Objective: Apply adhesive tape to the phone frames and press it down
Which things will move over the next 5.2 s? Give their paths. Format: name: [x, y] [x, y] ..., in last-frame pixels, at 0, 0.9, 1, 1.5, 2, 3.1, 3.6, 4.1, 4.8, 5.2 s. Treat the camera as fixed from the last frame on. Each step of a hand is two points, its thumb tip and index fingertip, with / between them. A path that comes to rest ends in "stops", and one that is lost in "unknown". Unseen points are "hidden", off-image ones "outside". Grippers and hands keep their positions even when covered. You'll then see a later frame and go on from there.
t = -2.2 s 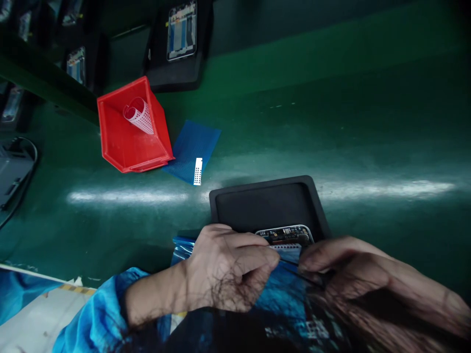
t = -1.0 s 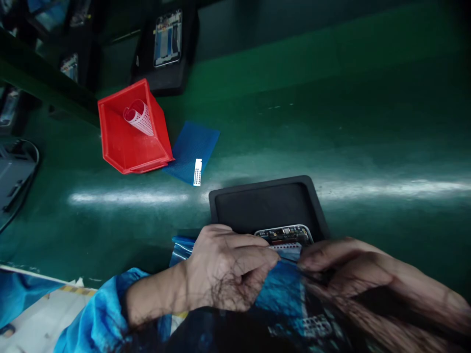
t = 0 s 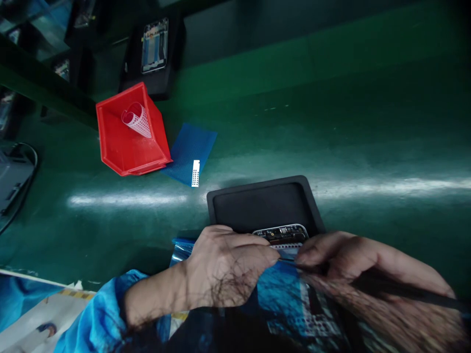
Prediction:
blue adhesive tape sheet: [281, 282] [282, 294] [282, 297] [279, 303] [279, 303] [279, 294] [290, 306] [287, 297] [286, 299] [285, 302]
long black pressing stick: [383, 286] [422, 254] [424, 254] [433, 260] [430, 265] [429, 312] [388, 328] [411, 295] [397, 303] [409, 260]
left hand: [268, 256]/[276, 262] [276, 268]/[278, 269] [279, 273]/[277, 274] [280, 276]/[276, 278] [278, 275]/[277, 278] [281, 266]/[280, 269] [283, 282]/[283, 285] [278, 275]/[279, 273] [282, 273]/[278, 274] [282, 275]/[280, 276]
right hand: [356, 281]/[331, 288] [321, 236]/[366, 259] [319, 233]/[364, 256] [323, 240]/[361, 264] [328, 241]/[361, 266] [329, 281]/[361, 314] [310, 280]/[297, 279] [343, 282]/[355, 291] [326, 275]/[360, 309] [323, 243]/[361, 267]

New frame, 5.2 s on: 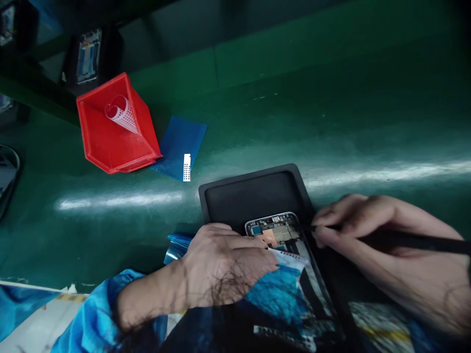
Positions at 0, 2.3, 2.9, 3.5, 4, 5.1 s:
blue adhesive tape sheet: [278, 290] [269, 276] [263, 266] [271, 288] [276, 289] [278, 289]
long black pressing stick: [394, 240] [380, 242] [379, 74] outside [458, 286] [388, 281]
black tray with phone frame: [269, 243] [338, 139] outside stops
black tray with phone frame: hidden outside outside [397, 182] [275, 231] [275, 231]
left hand: [275, 264]/[273, 266] [265, 262]/[272, 262] [265, 250]/[265, 250] [273, 264]/[274, 267] [276, 264]/[271, 268] [273, 269]/[272, 274]
right hand: [313, 230]/[349, 250] [324, 178]/[326, 166] [356, 58]/[368, 41] [434, 154]/[450, 152] [372, 251]/[344, 240] [317, 259]/[348, 294]

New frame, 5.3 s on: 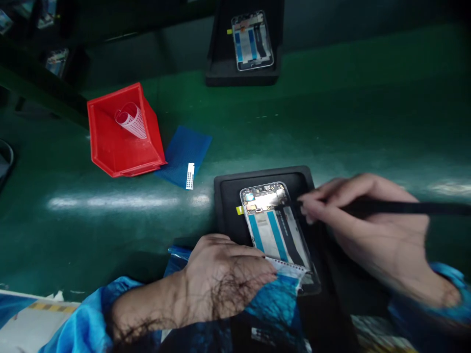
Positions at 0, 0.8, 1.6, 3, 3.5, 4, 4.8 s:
blue adhesive tape sheet: [277, 299] [277, 296] [277, 298] [273, 288] [276, 295] [274, 293] [273, 292]
long black pressing stick: [383, 208] [358, 195] [353, 209] hidden hidden [362, 301] hidden
left hand: [270, 278]/[275, 281] [272, 276]/[272, 282] [269, 279]/[272, 279] [268, 263]/[270, 263] [281, 278]/[273, 271] [268, 263]/[266, 269] [264, 266]/[264, 269]
right hand: [295, 205]/[326, 218] [286, 187]/[306, 196] [288, 194]/[298, 207] unknown

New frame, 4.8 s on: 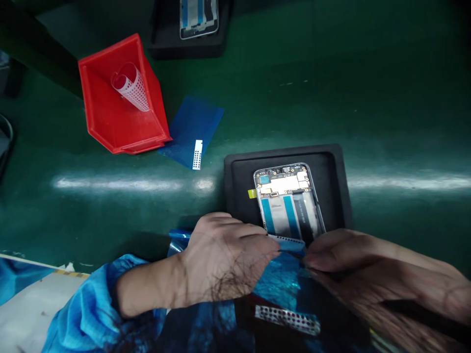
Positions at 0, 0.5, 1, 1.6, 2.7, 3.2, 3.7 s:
blue adhesive tape sheet: [283, 278] [284, 278] [284, 279] [282, 279] [281, 279] [279, 292] [276, 284]
long black pressing stick: hidden hidden hidden [448, 197] [443, 209] [405, 211] [380, 212]
black tray with phone frame: [290, 224] [290, 224] [290, 224] [290, 224] [290, 224] [316, 163] [345, 97]
left hand: [275, 251]/[274, 254] [274, 248]/[273, 255] [274, 247]/[269, 258] [272, 250]/[268, 256] [273, 248]/[271, 257] [277, 257]/[276, 265] [268, 267]/[269, 266]

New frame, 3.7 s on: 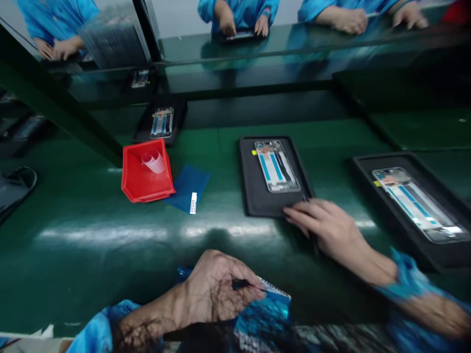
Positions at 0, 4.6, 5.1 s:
black tray with phone frame: [274, 176] [202, 110] [202, 110]
black tray with phone frame: [414, 208] [414, 208] [338, 228]

